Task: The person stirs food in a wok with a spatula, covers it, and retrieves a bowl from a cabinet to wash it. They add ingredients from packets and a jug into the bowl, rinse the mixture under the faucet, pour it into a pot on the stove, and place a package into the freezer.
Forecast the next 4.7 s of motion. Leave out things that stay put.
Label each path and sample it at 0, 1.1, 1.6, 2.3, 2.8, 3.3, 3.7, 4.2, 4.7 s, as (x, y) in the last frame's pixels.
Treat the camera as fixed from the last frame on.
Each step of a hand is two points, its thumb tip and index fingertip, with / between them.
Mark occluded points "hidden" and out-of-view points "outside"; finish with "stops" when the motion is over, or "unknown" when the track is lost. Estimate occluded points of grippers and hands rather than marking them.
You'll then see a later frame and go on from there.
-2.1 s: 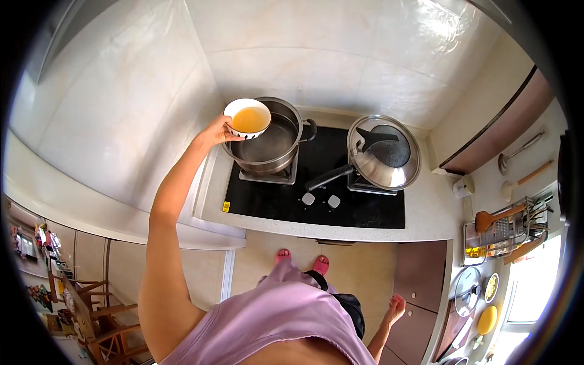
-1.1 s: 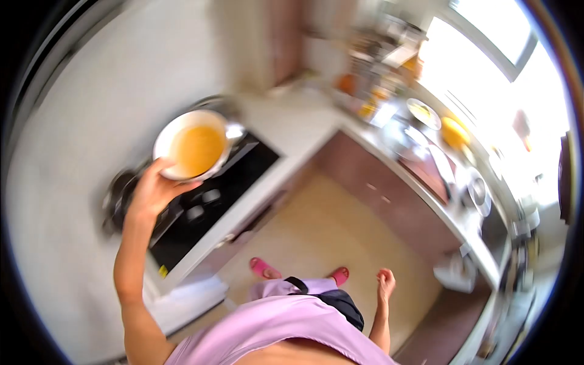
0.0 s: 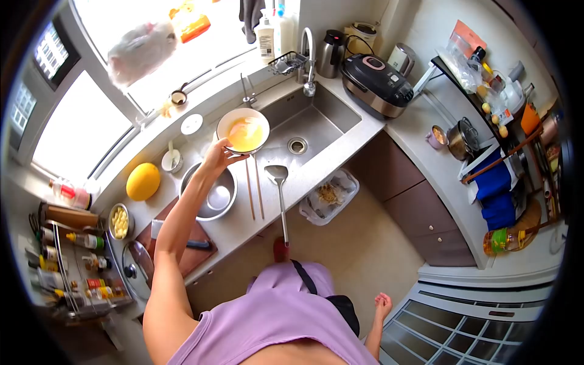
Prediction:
white bowl with dark markings: (244, 131) (267, 123) (268, 121) (267, 122) (267, 122) (268, 122) (270, 118) hidden hidden
left hand: (231, 144)/(235, 136) (261, 125)/(252, 112) (263, 123)/(254, 110) (264, 122)/(254, 109) (265, 123)/(255, 109) (266, 124)/(255, 109) (262, 128)/(263, 129) unknown
right hand: (381, 297)/(381, 293) (380, 276)/(378, 273) unknown

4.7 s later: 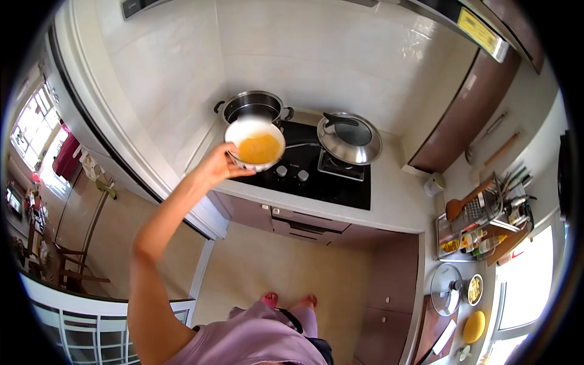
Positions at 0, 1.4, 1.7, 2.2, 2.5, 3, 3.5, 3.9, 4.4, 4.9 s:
white bowl with dark markings: hidden (256, 99) (255, 114) (257, 108) (253, 106) (251, 94) (254, 113) (257, 107) (254, 87) (241, 85)

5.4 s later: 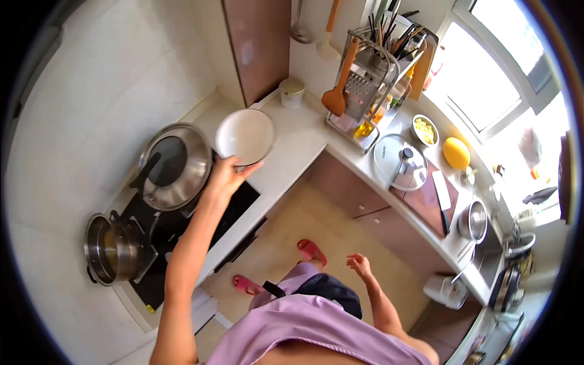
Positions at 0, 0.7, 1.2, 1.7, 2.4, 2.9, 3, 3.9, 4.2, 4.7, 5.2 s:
white bowl with dark markings: (245, 138) (299, 121) hidden hidden hidden hidden hidden hidden hidden hidden hidden
white refrigerator door: hidden hidden (92, 353) (92, 353) (92, 353) (75, 332) (79, 340) hidden hidden hidden hidden
left hand: (239, 160)/(238, 148) (294, 138)/(291, 138) outside outside outside outside outside unknown
right hand: (352, 258)/(348, 257) (366, 222)/(364, 222) outside outside outside (113, 347)/(111, 346) (114, 355)/(112, 352) outside outside outside unknown

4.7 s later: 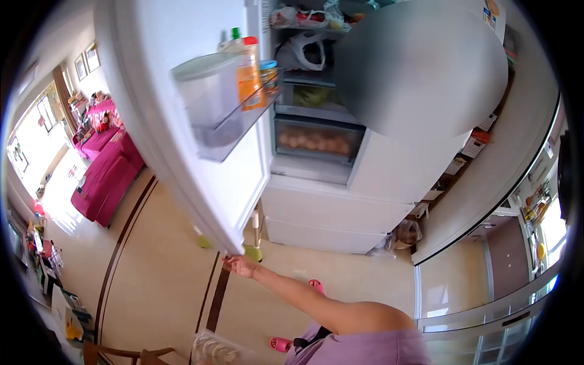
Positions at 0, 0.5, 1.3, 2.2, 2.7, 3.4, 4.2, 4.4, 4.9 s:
clear plastic box of cake roll slices: (221, 350) (344, 129) (286, 210) (265, 243) (285, 227) (334, 207) (348, 197) (346, 200) (364, 202)
white refrigerator door: (201, 119) (209, 145) stops
white freezer drawer: (333, 208) (333, 208) (333, 208) (328, 195) (336, 211) (336, 239) stops
small white printed packet: hidden hidden hidden hidden (323, 167) (323, 167) (323, 167) (314, 185) (297, 195)
left hand: (210, 296)/(216, 294) (301, 131)/(302, 136) (231, 221)/(241, 223) (213, 264)/(224, 268) (237, 239)/(244, 244) (307, 209)/(306, 217) (332, 206)/(327, 192) (316, 210)/(308, 191) (296, 216)/(300, 194)
right hand: (227, 258)/(224, 254) (365, 187)/(353, 183) (334, 220)/(332, 219) (331, 193)/(333, 190) (330, 218)/(332, 216) (348, 235)/(344, 233) (358, 217)/(362, 218) (361, 215)/(360, 221) (387, 219)/(385, 226)

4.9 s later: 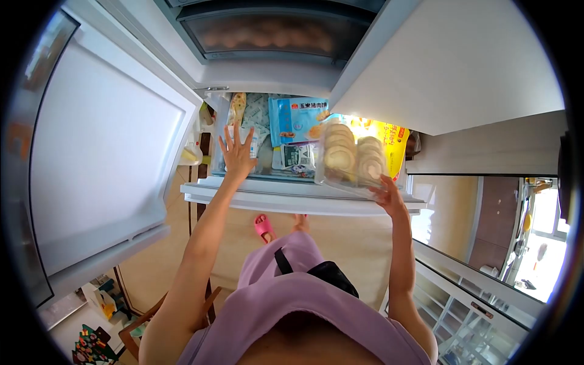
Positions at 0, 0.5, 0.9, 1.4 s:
clear plastic box of cake roll slices: (352, 157) (379, 183) (382, 187) (384, 188)
blue dumpling packet: (298, 120) (316, 122) (324, 122) (317, 122)
left hand: (256, 160)/(256, 129) (294, 167)/(299, 147) (279, 169)/(283, 146) (286, 116)/(267, 106)
right hand: (383, 176)/(378, 180) (405, 210)/(394, 213) (406, 217)/(397, 219) (406, 222)/(397, 223)

